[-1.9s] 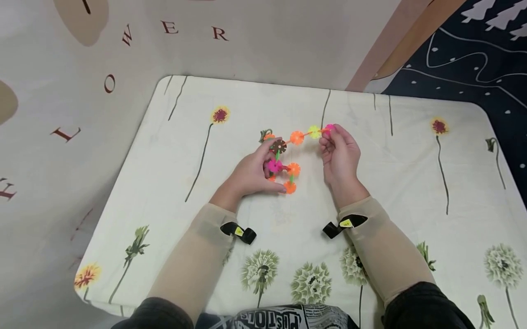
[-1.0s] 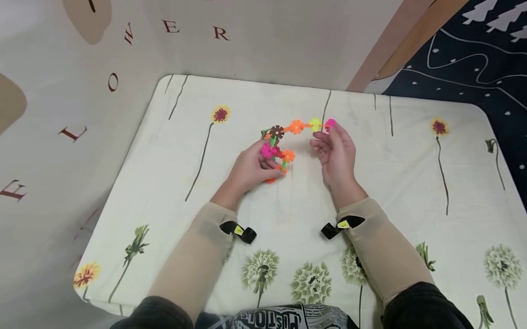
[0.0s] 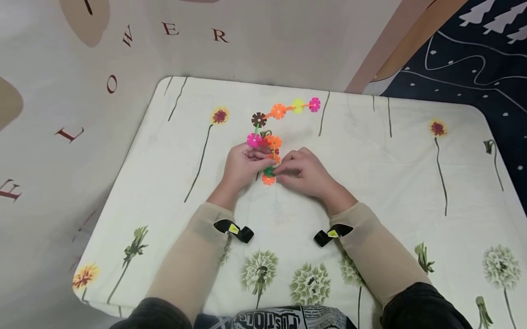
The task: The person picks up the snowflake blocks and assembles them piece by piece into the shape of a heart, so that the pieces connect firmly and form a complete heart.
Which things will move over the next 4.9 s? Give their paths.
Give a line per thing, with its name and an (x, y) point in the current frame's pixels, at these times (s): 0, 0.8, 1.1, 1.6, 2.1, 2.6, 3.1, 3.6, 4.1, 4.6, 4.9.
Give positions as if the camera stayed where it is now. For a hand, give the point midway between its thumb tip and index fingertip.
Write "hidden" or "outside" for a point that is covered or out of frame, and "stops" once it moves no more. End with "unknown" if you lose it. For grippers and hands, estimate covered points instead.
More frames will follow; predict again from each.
green snowflake block: (269, 172) (277, 171) (278, 172) (290, 156) (287, 158) (286, 160) (284, 161) (284, 164) (284, 166) stops
right hand: (268, 176) (269, 174) (270, 172) (284, 149) (278, 159) (277, 160) (276, 162) (276, 165) (277, 167) stops

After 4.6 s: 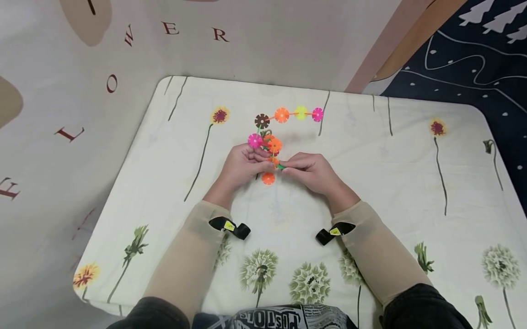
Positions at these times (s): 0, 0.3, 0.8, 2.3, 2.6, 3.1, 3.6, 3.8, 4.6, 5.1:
multicolored snowflake block chain: (270, 128) (272, 129) (262, 131) (257, 125) (260, 121) (260, 121) (260, 120) (259, 121) (264, 124) (265, 121)
green snowflake block: (282, 167) (281, 168) (281, 164) (274, 157) stops
orange snowflake block: (268, 178) (268, 178) (268, 178) (270, 180) (278, 176) (285, 155) stops
left hand: (265, 161) (266, 161) (270, 158) (264, 154) (262, 151) (262, 150) (263, 151) (263, 152) (265, 156) (266, 151)
right hand: (275, 169) (275, 169) (273, 165) (260, 183) (267, 177) (276, 154) (275, 156) stops

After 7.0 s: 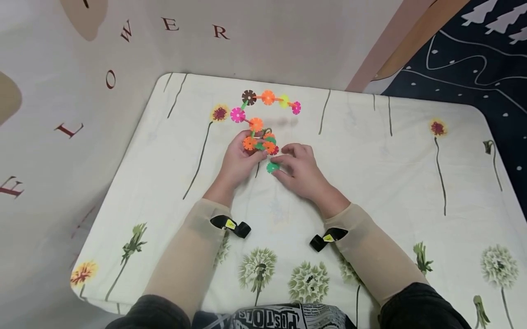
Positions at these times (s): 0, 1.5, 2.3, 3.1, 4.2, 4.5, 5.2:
multicolored snowflake block chain: (256, 113) (268, 119) (267, 123) (268, 128) (272, 134) (273, 136) (276, 132)
green snowflake block: (259, 146) (264, 151) (264, 155) (263, 159) stops
orange snowflake block: (269, 147) (273, 152) (273, 154) (272, 157) stops
green snowflake block: (273, 167) (286, 149) (284, 152) (282, 156) stops
left hand: (255, 141) (262, 146) (264, 148) (265, 153) (266, 160) (266, 160) (263, 152)
right hand: (265, 167) (279, 148) (275, 152) (273, 157) stops

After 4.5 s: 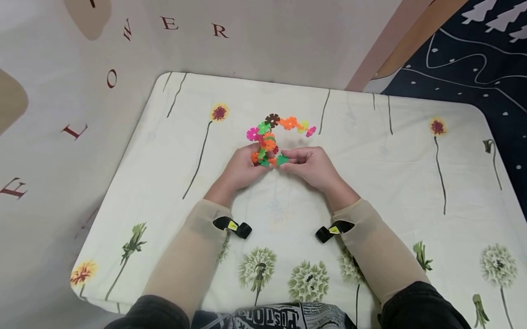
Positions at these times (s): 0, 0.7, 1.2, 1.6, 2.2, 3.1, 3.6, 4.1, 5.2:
multicolored snowflake block chain: (273, 135) (275, 131) (275, 130) (273, 128) (255, 117) (261, 121) (265, 122) (269, 126) (271, 127)
green snowflake block: (264, 163) (265, 160) (265, 157) (263, 156) (252, 147) (255, 150) (257, 151) (259, 154) (260, 154)
orange snowflake block: (273, 161) (273, 158) (273, 156) (271, 154) (261, 144) (264, 148) (266, 150) (268, 152) (269, 154)
green snowflake block: (282, 160) (283, 157) (282, 154) (280, 153) (270, 141) (274, 146) (275, 148) (277, 151) (278, 153)
red snowflake block: (275, 150) (275, 150) hidden hidden hidden (278, 165) (290, 144) stops
left hand: (265, 160) (263, 151) (268, 154) (267, 153) (258, 141) (261, 144) (263, 146) (266, 149) (266, 153)
right hand: (273, 160) (272, 157) (274, 153) (274, 151) (263, 163) (268, 165) (284, 143) stops

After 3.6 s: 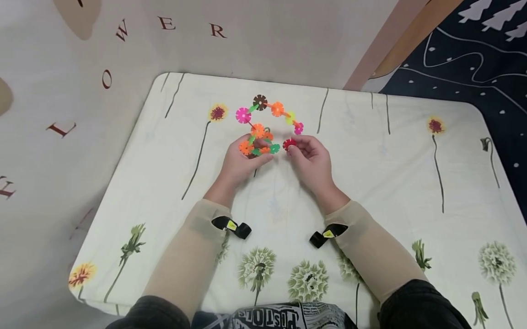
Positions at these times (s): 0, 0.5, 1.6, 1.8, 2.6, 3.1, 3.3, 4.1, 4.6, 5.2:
left hand: (262, 146) (265, 150) (265, 153) stops
right hand: (283, 143) (283, 142) (281, 143) (280, 144) (278, 146) stops

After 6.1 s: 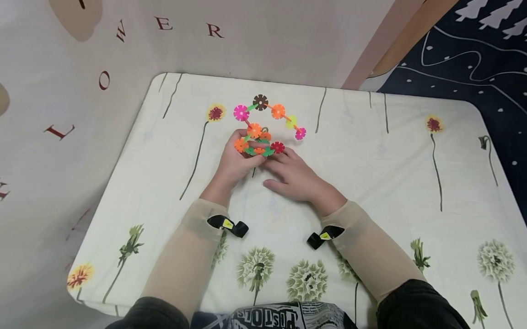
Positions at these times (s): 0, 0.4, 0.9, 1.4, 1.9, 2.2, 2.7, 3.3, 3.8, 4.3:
green snowflake block: hidden hidden hidden hidden (282, 157) (292, 144) (290, 144) stops
right hand: (254, 171) (253, 170) (251, 170) (262, 161) (274, 147) (283, 142) (281, 141) (278, 143) (277, 143) (278, 137)

